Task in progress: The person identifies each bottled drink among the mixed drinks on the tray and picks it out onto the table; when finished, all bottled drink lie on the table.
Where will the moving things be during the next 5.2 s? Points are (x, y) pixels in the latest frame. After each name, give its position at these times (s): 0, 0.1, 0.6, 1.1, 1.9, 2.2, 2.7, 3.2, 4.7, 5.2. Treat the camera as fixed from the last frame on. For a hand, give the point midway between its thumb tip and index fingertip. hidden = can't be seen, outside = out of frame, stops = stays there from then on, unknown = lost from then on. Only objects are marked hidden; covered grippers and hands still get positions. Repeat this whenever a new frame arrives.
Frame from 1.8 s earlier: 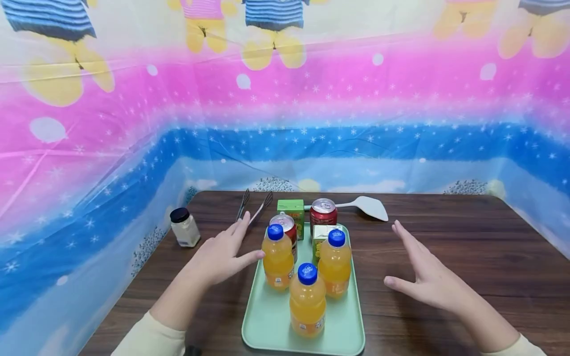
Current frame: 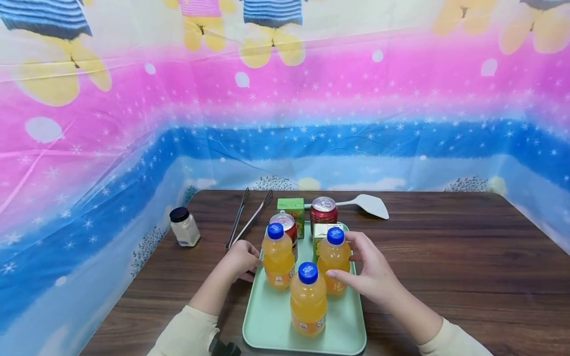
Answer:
orange soda bottle with blue cap: (334, 263) (334, 263) (335, 263) (334, 262) (337, 262) (343, 257) (348, 255) (362, 247) (385, 227) (377, 223)
right hand: (324, 249) (324, 249) (325, 248) (325, 248) (329, 246) (336, 241) (340, 238) (354, 229) (378, 209) (370, 205)

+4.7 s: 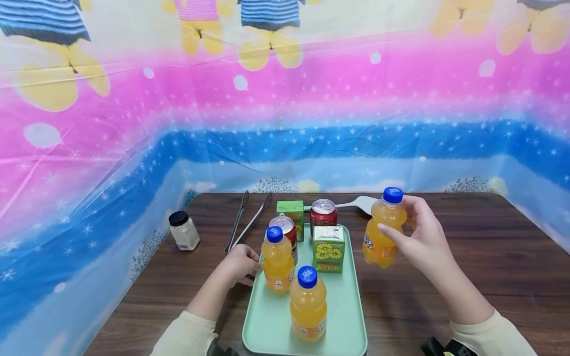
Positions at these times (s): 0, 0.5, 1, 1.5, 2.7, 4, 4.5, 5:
orange soda bottle with blue cap: (385, 229) (377, 225) (373, 225) (372, 226) stops
right hand: (378, 212) (370, 208) (366, 208) (365, 210) (368, 213) (365, 208) (369, 199) (370, 201)

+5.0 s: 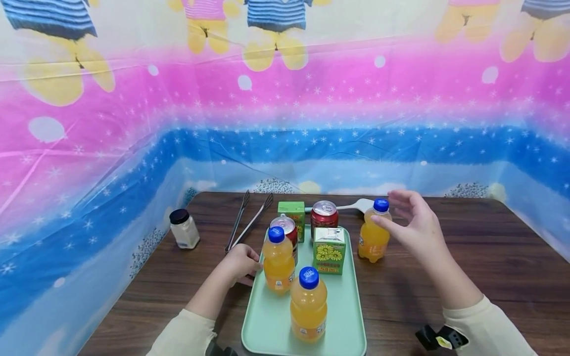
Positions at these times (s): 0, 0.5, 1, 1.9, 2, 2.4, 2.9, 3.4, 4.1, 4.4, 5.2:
orange soda bottle with blue cap: (308, 307) (308, 307) (308, 307) (308, 307) (308, 307) (308, 307) (308, 307) (308, 307) (309, 307) (308, 307) (320, 307)
right hand: (372, 204) (357, 217) (343, 241) (338, 258) (336, 260) (325, 265) (311, 272) (303, 281) (298, 284) (299, 284) (311, 286)

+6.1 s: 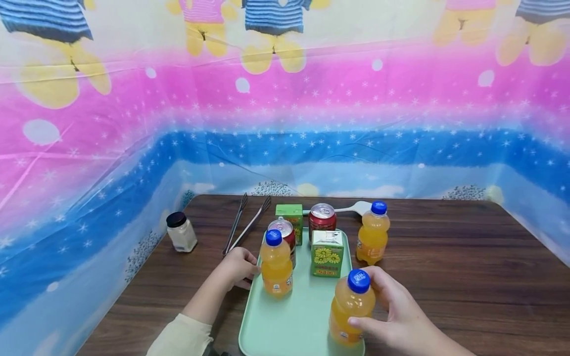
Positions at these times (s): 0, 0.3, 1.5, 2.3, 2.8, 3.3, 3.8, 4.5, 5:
orange soda bottle with blue cap: (352, 310) (362, 309) (377, 278) (379, 265) stops
right hand: (341, 288) (350, 287) (367, 261) (369, 248) (368, 247) (367, 247) (369, 247) (370, 246) (381, 250)

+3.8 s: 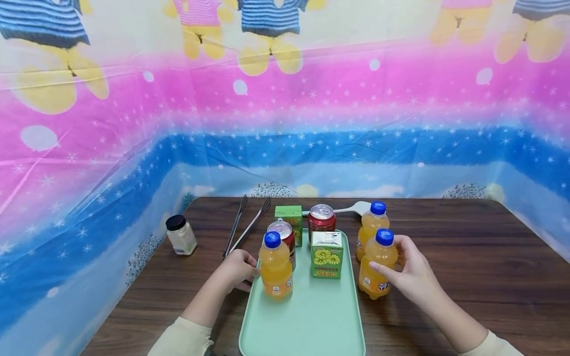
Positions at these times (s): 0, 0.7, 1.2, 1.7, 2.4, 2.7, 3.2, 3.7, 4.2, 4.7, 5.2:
right hand: (368, 248) (369, 246) (381, 251) (394, 253) (389, 267) (382, 279) (371, 288) (363, 285) (347, 278) (326, 272) (309, 262)

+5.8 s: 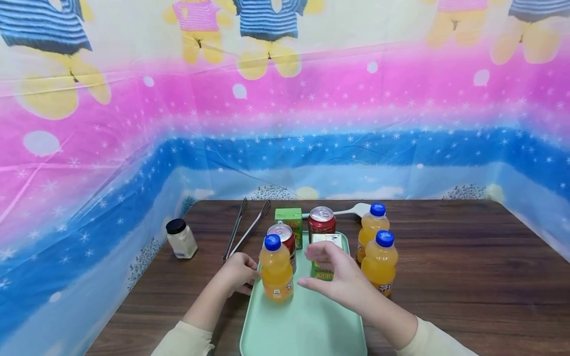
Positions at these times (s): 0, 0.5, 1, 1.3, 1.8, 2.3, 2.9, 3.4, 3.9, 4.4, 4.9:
orange soda bottle with blue cap: (275, 270) (275, 270) (275, 270) (275, 270) (275, 270) (275, 269) (275, 269) (275, 270) (275, 269) (281, 273) (289, 279)
right hand: (297, 258) (290, 253) (284, 251) (280, 251) (275, 251) (271, 251) (269, 253) (270, 253) (270, 253) (275, 256) (283, 260)

